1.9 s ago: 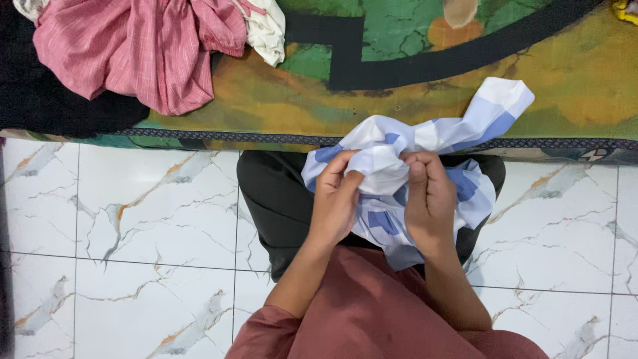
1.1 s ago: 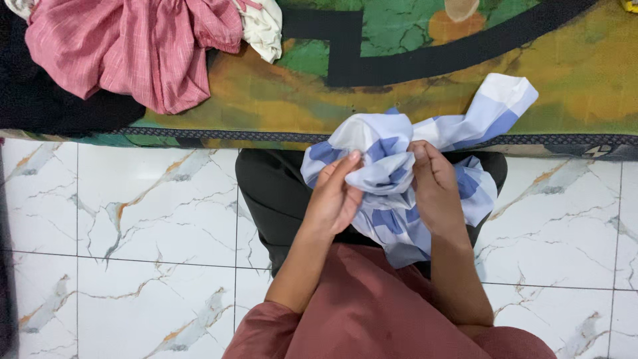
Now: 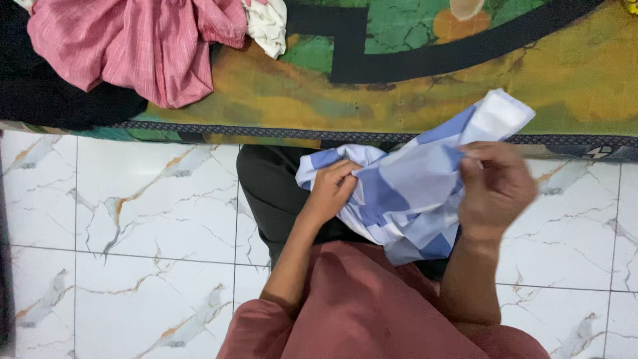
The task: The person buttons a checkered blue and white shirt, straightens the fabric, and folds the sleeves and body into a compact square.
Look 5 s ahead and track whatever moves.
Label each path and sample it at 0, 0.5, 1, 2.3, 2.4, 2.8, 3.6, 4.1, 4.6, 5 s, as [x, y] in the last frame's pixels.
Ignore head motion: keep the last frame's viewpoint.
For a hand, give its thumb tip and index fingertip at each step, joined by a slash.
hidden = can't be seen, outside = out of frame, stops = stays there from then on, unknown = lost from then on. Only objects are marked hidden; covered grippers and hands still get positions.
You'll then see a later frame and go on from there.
blue and white checkered shirt: [409, 184] [396, 190] [396, 189] [397, 189] [401, 187] [398, 187] [396, 187] [389, 185] [402, 187] [398, 188]
left hand: [356, 174]/[365, 165] [378, 181]/[378, 181] [370, 178]/[362, 164] [384, 216]/[385, 175] [375, 192]/[376, 180] [361, 185]/[368, 185] [380, 175]/[382, 163] [365, 172]/[371, 181] [388, 204]/[374, 156] [375, 197]/[375, 174]
right hand: [461, 158]/[472, 158] [403, 177]/[411, 171] [422, 170]/[424, 164] [401, 196]/[408, 188] [422, 183]/[429, 176] [405, 182]/[419, 175] [416, 191]/[414, 178] [393, 192]/[400, 177] [436, 169]/[421, 165] [406, 179]/[409, 174]

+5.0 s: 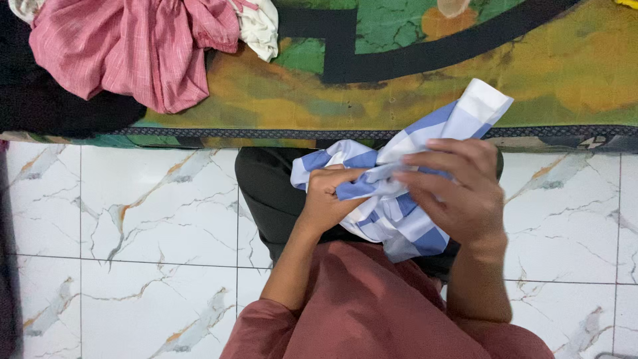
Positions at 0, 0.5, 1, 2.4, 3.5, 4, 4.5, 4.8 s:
blue and white checkered shirt: [393, 185] [395, 188] [394, 188] [422, 60] [437, 95] [420, 43] [414, 47] [404, 49]
left hand: [372, 195]/[371, 172] [366, 197]/[376, 177] [368, 174]/[361, 151] [329, 57]/[320, 23] [353, 117]/[316, 66] [319, 18]/outside [337, 149]/[333, 143] [301, 158]/[302, 156]
right hand: [398, 176]/[400, 170] [402, 183]/[406, 174] [409, 152]/[405, 138] outside [504, 82]/[581, 16] outside [494, 118]/[503, 118] [471, 159]/[473, 156]

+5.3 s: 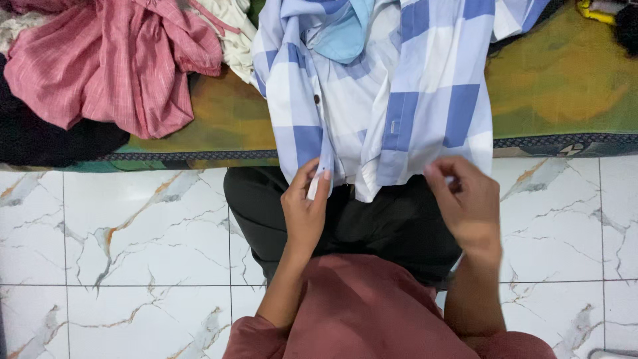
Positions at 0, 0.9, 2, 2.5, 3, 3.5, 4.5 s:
blue and white checkered shirt: [377, 80] [369, 78] [368, 91] [369, 88] [371, 80] [371, 85] [377, 83]
left hand: [327, 174]/[321, 162] [367, 154]/[360, 148] [364, 181]/[367, 175] [362, 186]/[366, 179] [366, 185]/[366, 178] [369, 182]/[369, 175] [352, 177]/[347, 164]
right hand: [419, 177]/[426, 171] [390, 115]/[396, 114] [382, 179]/[380, 173] [379, 187]/[376, 178] [374, 187]/[377, 178] [380, 184]/[386, 175] [393, 189]/[392, 185]

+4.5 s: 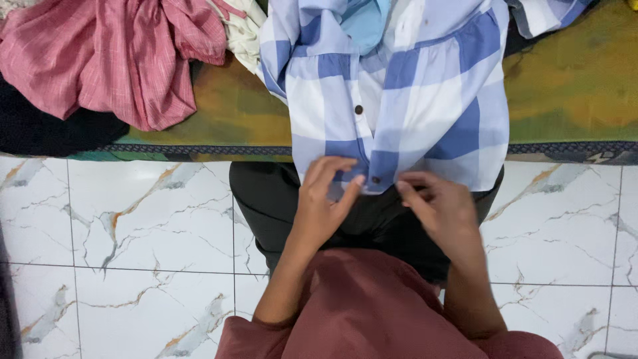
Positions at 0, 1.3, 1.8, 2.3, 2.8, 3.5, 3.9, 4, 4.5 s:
blue and white checkered shirt: [389, 75] [394, 55] [396, 60] [395, 60] [393, 55] [392, 60] [387, 58] [386, 56] [381, 53]
left hand: [359, 179]/[353, 164] [380, 118]/[381, 108] [388, 124]/[388, 111] [382, 120]/[384, 112] [380, 112]/[378, 104] [377, 113]/[383, 114] [369, 112]/[369, 108] [367, 116]/[367, 112] [349, 115]/[335, 105]
right hand: [402, 189]/[400, 184] [392, 117]/[398, 108] [397, 123]/[399, 115] [393, 122]/[397, 117] [391, 113]/[395, 108] [388, 115]/[386, 112] [379, 116]/[383, 107] [379, 114]/[383, 106] [394, 109]/[390, 107]

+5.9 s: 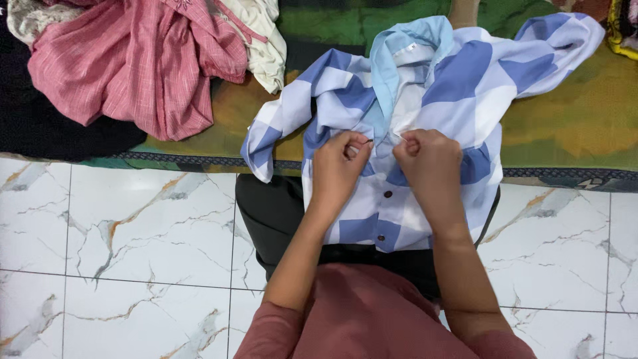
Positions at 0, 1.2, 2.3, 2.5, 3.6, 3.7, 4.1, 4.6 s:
blue and white checkered shirt: [397, 140] [401, 139] [403, 142] [403, 142] [405, 182] [405, 179] [403, 169] [404, 167]
left hand: [370, 145]/[364, 140] [386, 154]/[389, 148] [386, 162]/[392, 158] [384, 168]/[379, 155] [358, 114]/[352, 123] [328, 65]/[336, 72] [385, 135]/[384, 122] [385, 133]/[380, 120]
right hand: [399, 141]/[404, 135] [399, 153]/[399, 146] [400, 166]/[399, 163] [400, 166]/[394, 166] [421, 136]/[427, 127] [434, 128]/[439, 123] [414, 135]/[418, 119] [427, 117]/[429, 109]

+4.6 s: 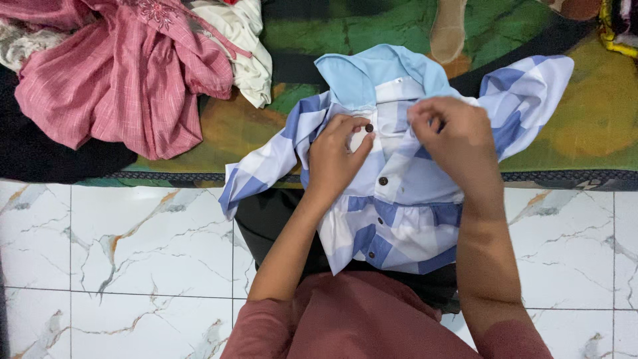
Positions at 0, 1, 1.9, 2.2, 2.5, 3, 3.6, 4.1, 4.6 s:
left hand: [372, 136]/[366, 123] [363, 134]/[360, 131] [368, 137]/[370, 135] [367, 139]/[368, 136] [370, 157]/[367, 147] [368, 156]/[371, 156] [327, 99]/[321, 108] [322, 92]/[323, 74] [298, 104]/[322, 101]
right hand: [413, 118]/[415, 111] [373, 138]/[385, 136] [380, 137]/[379, 131] [386, 140]/[378, 137] [377, 156]/[379, 148] [377, 162]/[383, 158] [439, 97]/[428, 126] [449, 97]/[449, 85] [431, 125]/[465, 106]

